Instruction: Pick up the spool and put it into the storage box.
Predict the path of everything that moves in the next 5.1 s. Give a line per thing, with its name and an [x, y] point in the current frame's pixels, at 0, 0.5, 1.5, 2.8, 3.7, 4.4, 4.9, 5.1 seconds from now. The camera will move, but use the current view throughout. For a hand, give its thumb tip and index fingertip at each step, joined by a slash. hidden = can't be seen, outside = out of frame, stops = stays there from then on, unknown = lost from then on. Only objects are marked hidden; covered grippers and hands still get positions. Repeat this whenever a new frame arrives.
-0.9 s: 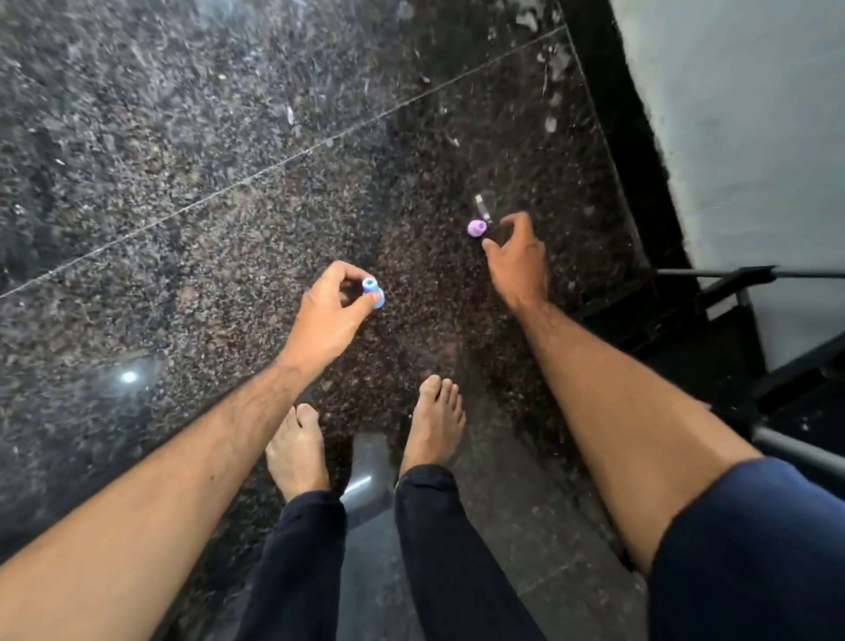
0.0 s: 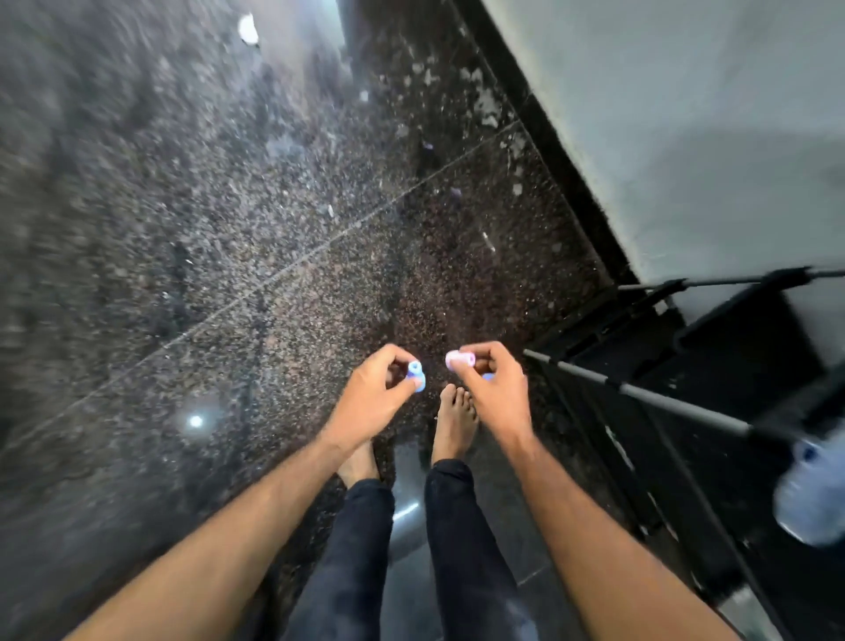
blue thread spool: [416, 375] outside outside [732, 605] [728, 610] [721, 598] stops
pink thread spool: [459, 359] outside outside [737, 615] [732, 617] [729, 609] [715, 602] [719, 606]
blue thread spool: [487, 377] outside outside hidden [735, 630] [719, 599] [715, 595] [721, 603]
left hand: [417, 384]/[416, 374] outside outside [734, 603]/[734, 599] [727, 613]/[733, 604] [717, 600]/[737, 591] [720, 595]/[737, 590] [716, 593]/[736, 590]
right hand: [452, 362]/[460, 360] outside outside [737, 617]/[732, 611] [736, 638]/[750, 630] [724, 606]/[723, 592] [715, 599]/[720, 589] [719, 603]/[727, 600]

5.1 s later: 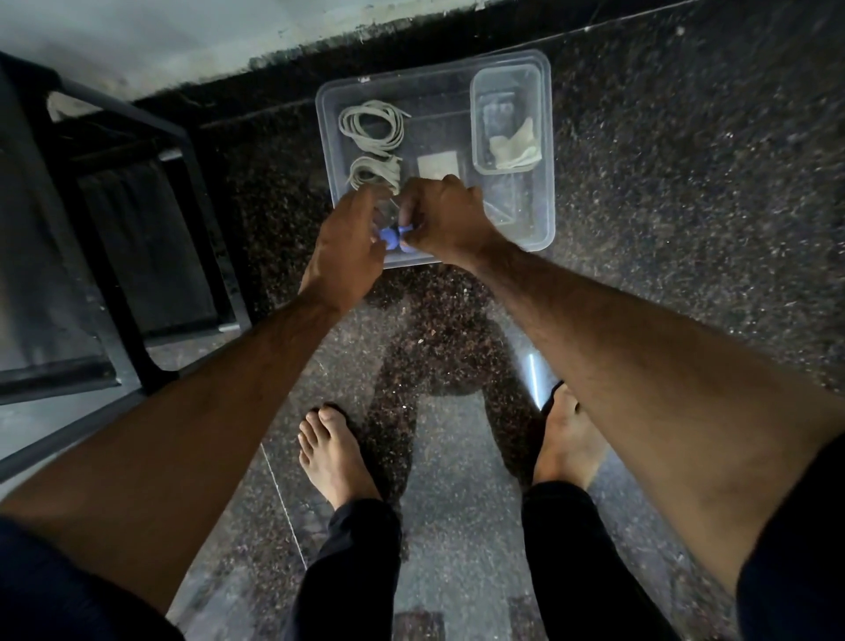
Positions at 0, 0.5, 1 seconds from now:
pink thread spool: [411, 241] [431, 230] [433, 236]
left hand: [375, 243]/[386, 199] [378, 244]/[388, 214] [387, 247]/[400, 226]
right hand: [404, 242]/[403, 224] [415, 253]/[412, 226] [426, 242]/[423, 233]

